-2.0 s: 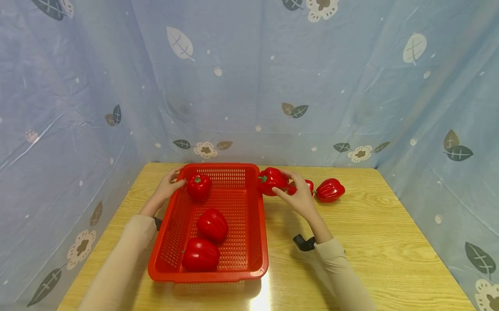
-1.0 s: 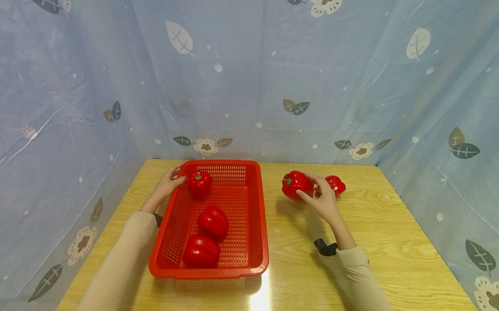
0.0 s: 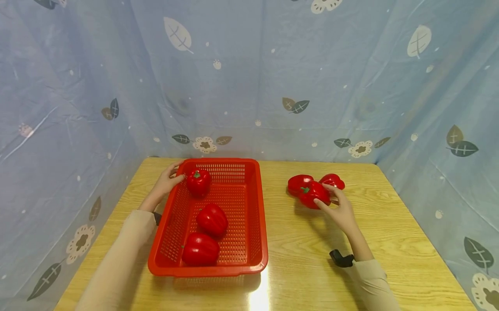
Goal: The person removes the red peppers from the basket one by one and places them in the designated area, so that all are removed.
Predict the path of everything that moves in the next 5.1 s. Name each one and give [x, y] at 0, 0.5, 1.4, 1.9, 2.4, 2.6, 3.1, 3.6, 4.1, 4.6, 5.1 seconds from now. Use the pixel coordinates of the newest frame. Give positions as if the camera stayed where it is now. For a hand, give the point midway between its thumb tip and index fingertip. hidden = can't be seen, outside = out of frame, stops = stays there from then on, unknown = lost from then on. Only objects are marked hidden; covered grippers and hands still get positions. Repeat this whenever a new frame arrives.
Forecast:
red bell pepper: [314, 194] [326, 200] [343, 207] stops
right hand: [322, 194] [333, 198] [349, 205] [352, 205] [350, 203] [346, 198] [332, 184] [313, 179] [301, 177] [287, 173] [276, 169]

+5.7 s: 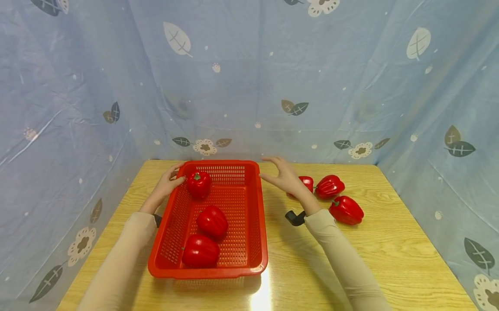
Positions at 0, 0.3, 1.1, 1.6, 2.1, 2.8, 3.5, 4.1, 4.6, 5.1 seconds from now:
red bell pepper: [199, 185] [199, 185] [199, 185] [199, 185] [199, 185] [198, 183] [198, 182] [198, 181] [203, 181] [209, 177]
right hand: [261, 167] [254, 166] [232, 162] [217, 169] [210, 172] [201, 178] [199, 179] [201, 179] [205, 178] [210, 173]

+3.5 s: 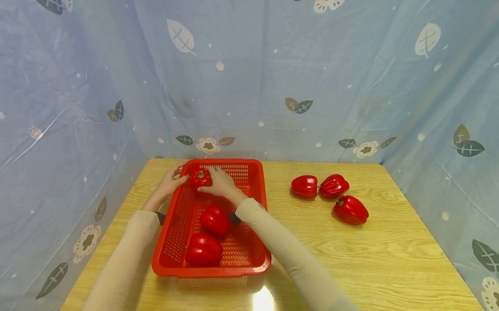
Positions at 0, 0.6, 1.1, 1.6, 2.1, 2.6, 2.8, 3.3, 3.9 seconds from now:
red bell pepper: [201, 181] [201, 180] [207, 180] [213, 176] [220, 174] [229, 170] [231, 169] [239, 169] [255, 168]
right hand: [202, 178] [205, 178] [209, 177] [213, 172] [221, 169] [231, 166] [234, 166] [242, 165] [261, 165]

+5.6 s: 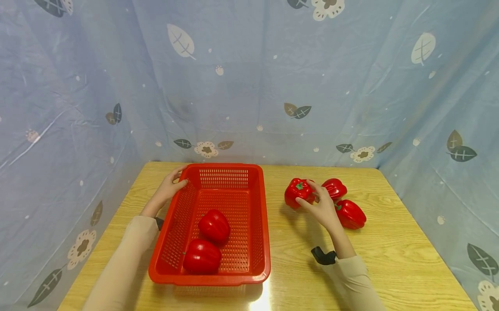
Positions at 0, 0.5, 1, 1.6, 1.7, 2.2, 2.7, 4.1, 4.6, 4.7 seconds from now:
red bell pepper: [298, 194] [306, 200] [312, 205] [319, 208] stops
right hand: [304, 190] [312, 197] [318, 202] [325, 206] [325, 206] [325, 206] [322, 202] [275, 186] [257, 185] [253, 185]

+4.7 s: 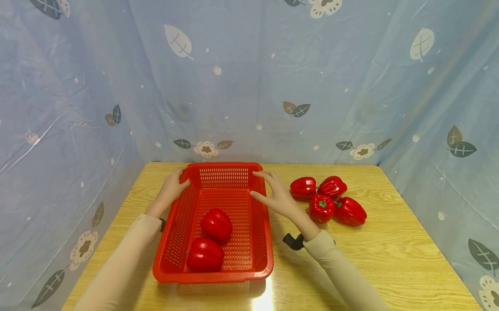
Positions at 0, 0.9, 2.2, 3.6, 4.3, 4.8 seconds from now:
right hand: [252, 184] [226, 195] [215, 197] [206, 218] [207, 225] [210, 228]

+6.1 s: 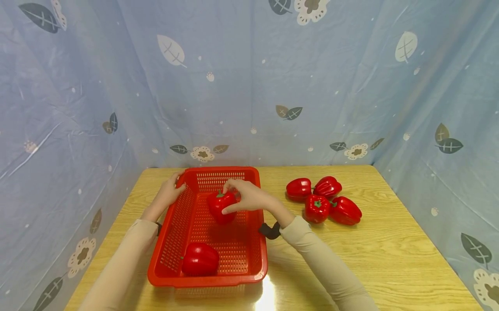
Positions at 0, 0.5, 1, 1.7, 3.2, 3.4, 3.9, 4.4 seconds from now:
red bell pepper: [222, 206] [232, 198] [244, 189] [267, 177] [276, 191] stops
right hand: [224, 205] [235, 197] [247, 188] [271, 176] [279, 190] stops

